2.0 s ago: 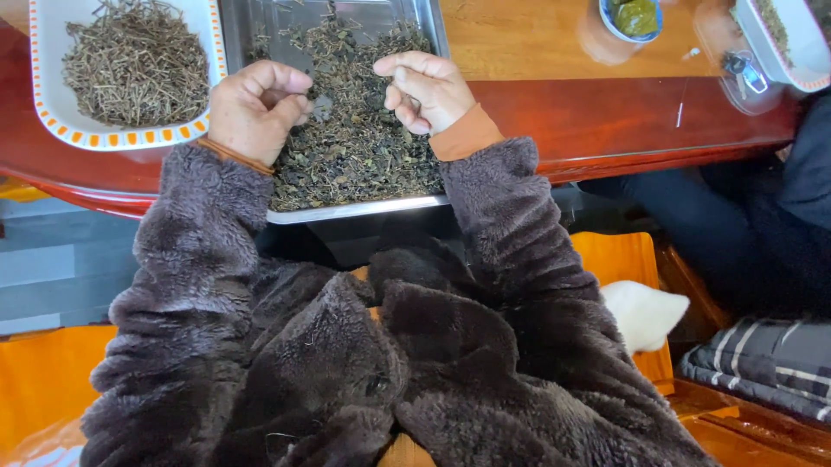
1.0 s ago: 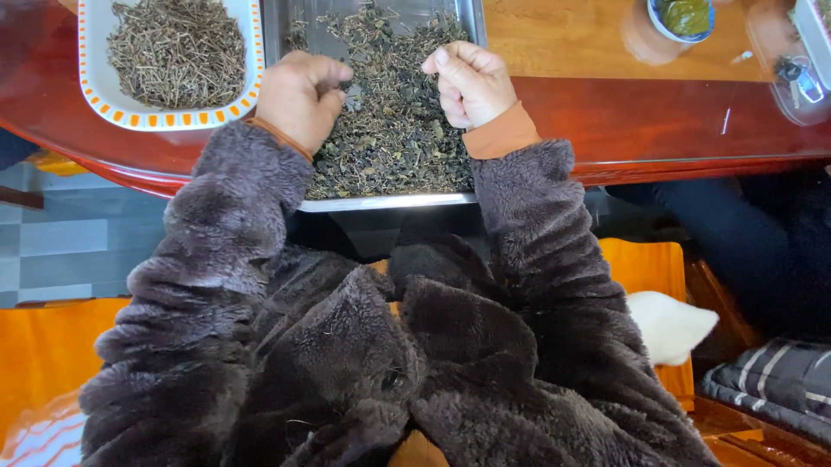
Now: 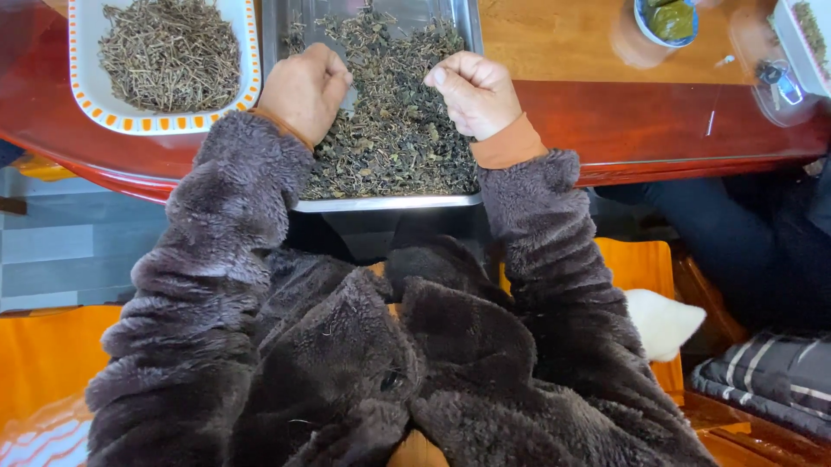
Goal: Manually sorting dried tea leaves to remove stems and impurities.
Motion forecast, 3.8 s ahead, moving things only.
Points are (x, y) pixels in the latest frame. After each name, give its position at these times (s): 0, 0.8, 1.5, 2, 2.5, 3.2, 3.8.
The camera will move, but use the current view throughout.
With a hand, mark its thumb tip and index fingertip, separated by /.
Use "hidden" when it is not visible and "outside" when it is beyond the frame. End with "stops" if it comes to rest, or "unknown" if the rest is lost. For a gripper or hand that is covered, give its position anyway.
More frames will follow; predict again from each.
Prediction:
left hand: (343, 72)/(338, 84) (357, 74)/(354, 84) (371, 100)/(361, 103) (362, 102)/(363, 112) (341, 83)/(346, 90) (347, 82)/(359, 80) (353, 87)/(362, 82)
right hand: (436, 71)/(428, 81) (374, 70)/(379, 83) (428, 63)/(430, 59) (437, 79)/(430, 58) (435, 55)/(422, 67) (410, 82)/(404, 85) (410, 83)/(405, 87)

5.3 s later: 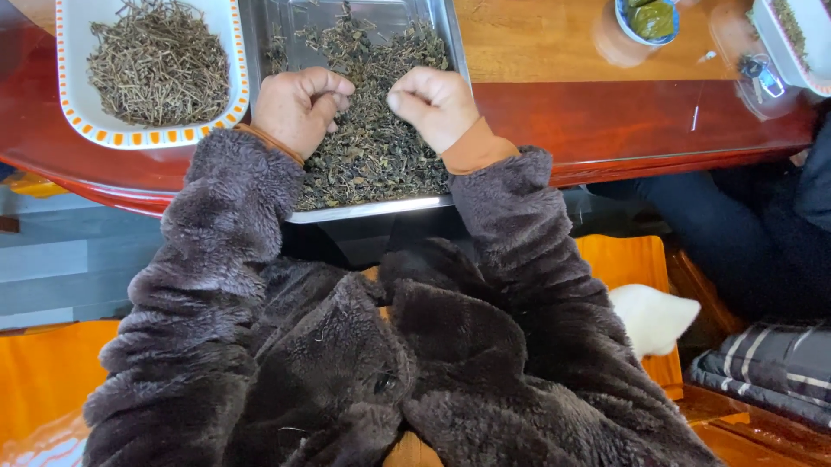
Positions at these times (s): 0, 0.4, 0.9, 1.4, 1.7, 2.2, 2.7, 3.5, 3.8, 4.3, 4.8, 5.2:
left hand: (334, 94)/(354, 91) (321, 92)/(352, 96) (374, 142)/(362, 127) (325, 68)/(331, 66) (359, 114)/(351, 118) (355, 135)/(361, 130) (360, 123)/(353, 118) (349, 105)/(353, 101) (346, 98)/(343, 101) (339, 91)/(343, 97) (343, 92)/(340, 102) (346, 99)/(341, 105)
right hand: (390, 97)/(387, 101) (395, 96)/(395, 88) (398, 87)/(397, 91) (403, 82)/(405, 88) (399, 86)/(401, 92) (399, 90)/(400, 96) (398, 89)/(401, 96) (393, 91)/(395, 97) (366, 124)/(363, 125) (368, 119)/(371, 124) (364, 146)/(377, 153) (370, 124)/(382, 128)

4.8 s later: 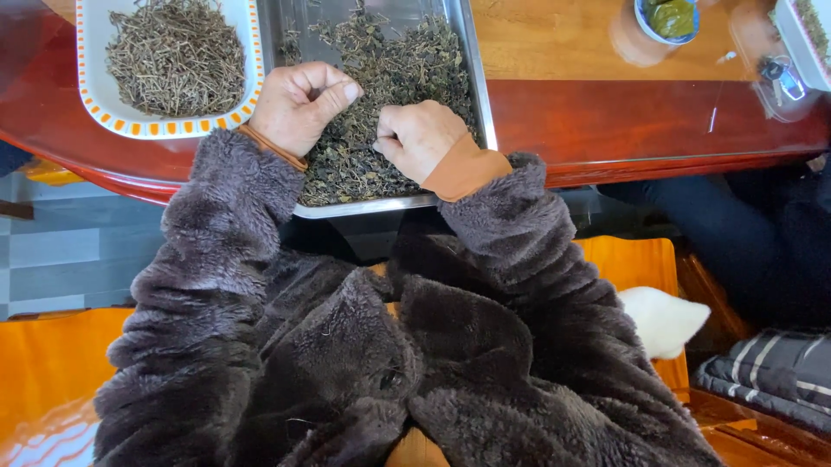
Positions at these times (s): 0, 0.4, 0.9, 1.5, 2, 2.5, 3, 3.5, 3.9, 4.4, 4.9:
pile of dried tea leaves: (365, 135) (365, 135) (375, 124) (382, 131) (382, 131) (380, 128) (381, 131) (367, 141) stops
thin tea stem: hidden hidden hidden (358, 79) (338, 77) (343, 85) (343, 83) (339, 73) (338, 75) hidden hidden
left hand: (358, 86)/(355, 96) (361, 93)/(356, 99) (367, 143)/(324, 107) (362, 86)/(368, 84) (340, 78)/(341, 92) (344, 87)/(346, 86) (343, 84)/(347, 71) (341, 75)/(345, 77) (341, 76)/(345, 80) (351, 98)/(353, 91) (349, 97)/(344, 106)
right hand: (378, 140)/(390, 148) (384, 118)/(396, 123) (425, 108)/(434, 115) (426, 105)/(436, 114) (445, 68)/(453, 56) (379, 99)/(375, 95) (393, 96)/(382, 78) (385, 98)/(386, 100) (373, 141)/(378, 127) (381, 113)/(378, 121) (386, 104)/(386, 110)

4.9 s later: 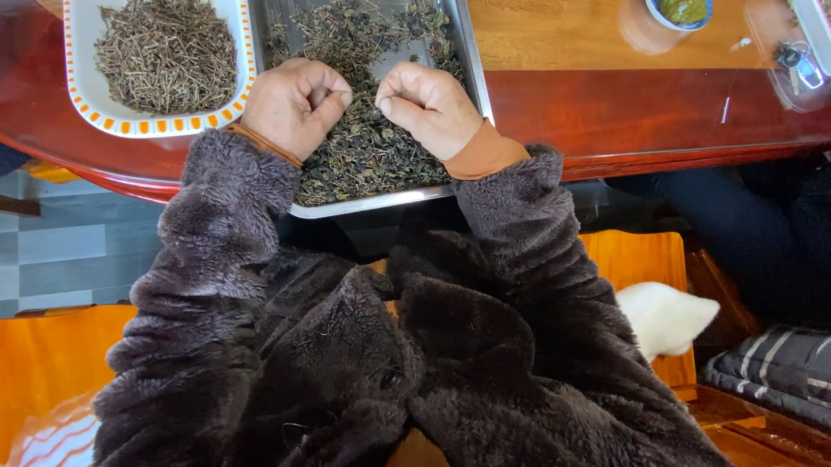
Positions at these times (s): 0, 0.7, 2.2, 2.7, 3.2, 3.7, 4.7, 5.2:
left hand: (346, 93)/(341, 103) (324, 77)/(318, 91) (337, 74)/(340, 68) (335, 78)/(339, 73) (339, 81)/(343, 74) (350, 94)/(354, 93) (372, 119)/(366, 121) (348, 82)/(342, 115)
right hand: (383, 100)/(383, 107) (393, 82)/(399, 105) (352, 139)/(349, 119) (384, 141)/(382, 142) (390, 123)/(387, 132) (412, 99)/(403, 110) (375, 106)/(381, 119) (411, 69)/(408, 94)

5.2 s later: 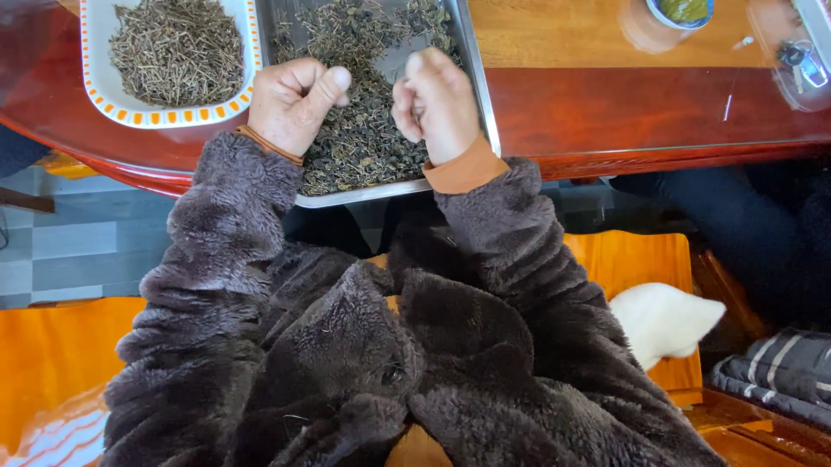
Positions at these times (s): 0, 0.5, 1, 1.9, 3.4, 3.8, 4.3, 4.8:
left hand: (347, 70)/(342, 103) (379, 125)/(370, 127) (350, 71)/(339, 92) (318, 48)/(329, 45) (369, 92)/(365, 103) (363, 88)/(366, 96) (325, 70)/(325, 92) (339, 74)/(333, 67)
right hand: (408, 57)/(406, 83) (424, 76)/(422, 65) (415, 81)/(408, 85) (407, 69)/(410, 86) (424, 86)/(423, 109) (424, 90)/(415, 108) (403, 97)/(412, 86) (400, 90)/(401, 84)

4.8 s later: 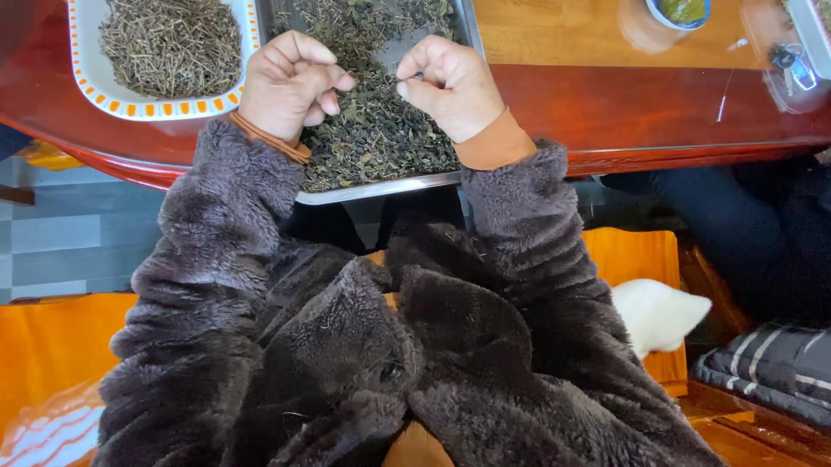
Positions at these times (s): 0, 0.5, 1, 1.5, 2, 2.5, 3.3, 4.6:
left hand: (337, 67)/(332, 60) (323, 74)/(342, 63) (322, 73)/(343, 64) (323, 72)/(343, 66) (328, 69)/(345, 63) (373, 110)/(368, 88) (357, 78)/(359, 73) (326, 51)/(305, 61)
right hand: (400, 85)/(401, 79) (407, 115)/(400, 118) (412, 108)/(408, 113) (409, 102)/(411, 110) (407, 81)/(403, 101) (367, 104)/(376, 113) (382, 77)/(393, 95) (430, 62)/(436, 67)

